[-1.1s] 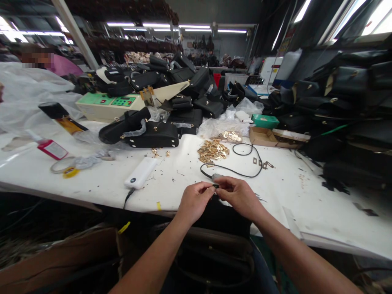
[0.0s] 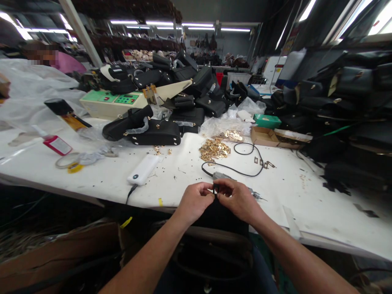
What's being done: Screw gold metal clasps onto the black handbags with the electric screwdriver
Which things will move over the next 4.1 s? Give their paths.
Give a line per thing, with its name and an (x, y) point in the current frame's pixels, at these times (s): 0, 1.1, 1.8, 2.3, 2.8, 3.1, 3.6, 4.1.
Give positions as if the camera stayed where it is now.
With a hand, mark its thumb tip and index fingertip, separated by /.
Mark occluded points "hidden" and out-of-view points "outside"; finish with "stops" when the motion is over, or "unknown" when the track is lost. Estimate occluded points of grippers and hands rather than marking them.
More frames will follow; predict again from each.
black handbag: (214, 239) (215, 241) (222, 277) (215, 272) (215, 262) (215, 261) (216, 258) (215, 255)
gold metal clasp: (214, 190) (216, 190) (219, 223) (212, 207) (213, 202) stops
left hand: (214, 197)/(217, 189) (215, 196)/(218, 189) (218, 236)/(225, 225) (213, 213)/(218, 211) (212, 205)/(216, 204) (212, 203)/(216, 204) (211, 200)/(214, 205) (211, 206)/(214, 200)
right hand: (221, 195)/(212, 185) (222, 192)/(212, 184) (219, 218)/(218, 213) (213, 209)/(211, 207) (215, 202)/(211, 204) (215, 200)/(211, 202) (217, 198)/(213, 203) (215, 194)/(213, 197)

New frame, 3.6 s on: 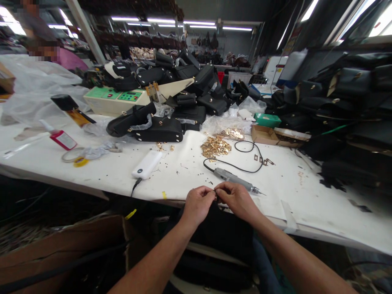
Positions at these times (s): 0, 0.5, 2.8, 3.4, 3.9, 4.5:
black handbag: (217, 245) (216, 243) hidden (217, 231) stops
gold rectangular clasp plate: hidden hidden hidden hidden (233, 168) (213, 188)
right hand: (218, 191)/(214, 195) (216, 188)/(215, 191) (255, 158)/(254, 156) (256, 157)/(256, 158) (238, 164)/(236, 158) (216, 188)/(213, 190)

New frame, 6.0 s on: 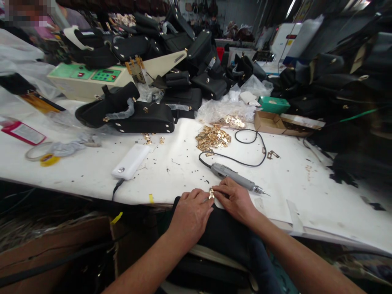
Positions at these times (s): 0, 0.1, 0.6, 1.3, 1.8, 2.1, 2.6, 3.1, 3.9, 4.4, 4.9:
black handbag: (214, 241) (214, 242) (215, 222) (214, 220) (215, 216) (215, 216) (213, 235) (211, 249) stops
gray corded electric screwdriver: (235, 178) (235, 178) (229, 176) (263, 133) (244, 128) (243, 129) (258, 155) (251, 175) (250, 176) (254, 172) (241, 165)
left hand: (210, 208)/(216, 203) (209, 208)/(216, 201) (208, 207)/(216, 199) (209, 208)/(215, 199) (212, 206)/(214, 198) (212, 207)/(214, 198) (214, 208)/(217, 200) (218, 212)/(218, 201) (214, 208)/(218, 201) (216, 212)/(218, 201) (216, 211)/(217, 201)
right hand: (216, 193)/(210, 191) (215, 194)/(209, 192) (232, 182)/(230, 172) (251, 129)/(251, 130) (235, 120)/(235, 123) (234, 121)/(234, 123) (243, 146)/(244, 149) (235, 169)/(236, 169) (232, 171)/(234, 171) (235, 166)/(237, 166) (223, 161)/(225, 161)

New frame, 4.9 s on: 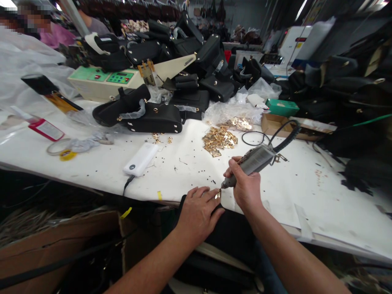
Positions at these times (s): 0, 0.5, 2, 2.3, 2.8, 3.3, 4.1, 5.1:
black handbag: (217, 245) (217, 241) (216, 233) (215, 222) (213, 218) (217, 250) stops
gray corded electric screwdriver: (249, 166) (230, 168) (236, 141) (222, 123) (218, 127) (248, 165) (244, 169) (249, 171)
right hand: (232, 161)/(233, 161) (212, 167)/(215, 170) (219, 137)/(220, 145) (211, 117)/(212, 126) (209, 121)/(210, 129) (232, 159)/(232, 165) (227, 166)/(228, 170) (231, 166)/(232, 171)

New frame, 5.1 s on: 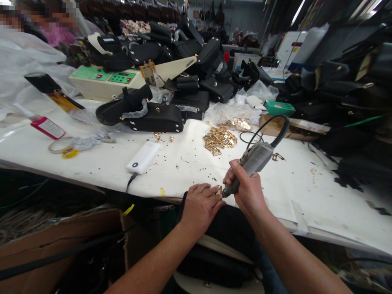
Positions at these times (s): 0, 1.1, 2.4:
gray corded electric screwdriver: (249, 166) (252, 165) (241, 164)
left hand: (224, 203)/(225, 197) (225, 206)/(224, 195) (224, 205)/(219, 185)
right hand: (233, 162)/(233, 166) (235, 161)/(235, 165) (225, 162)/(226, 166)

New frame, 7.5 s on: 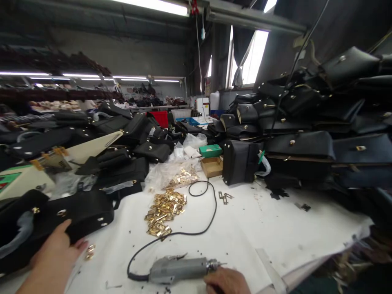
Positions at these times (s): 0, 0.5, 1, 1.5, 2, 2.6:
black handbag: hidden hidden (38, 226) outside outside outside

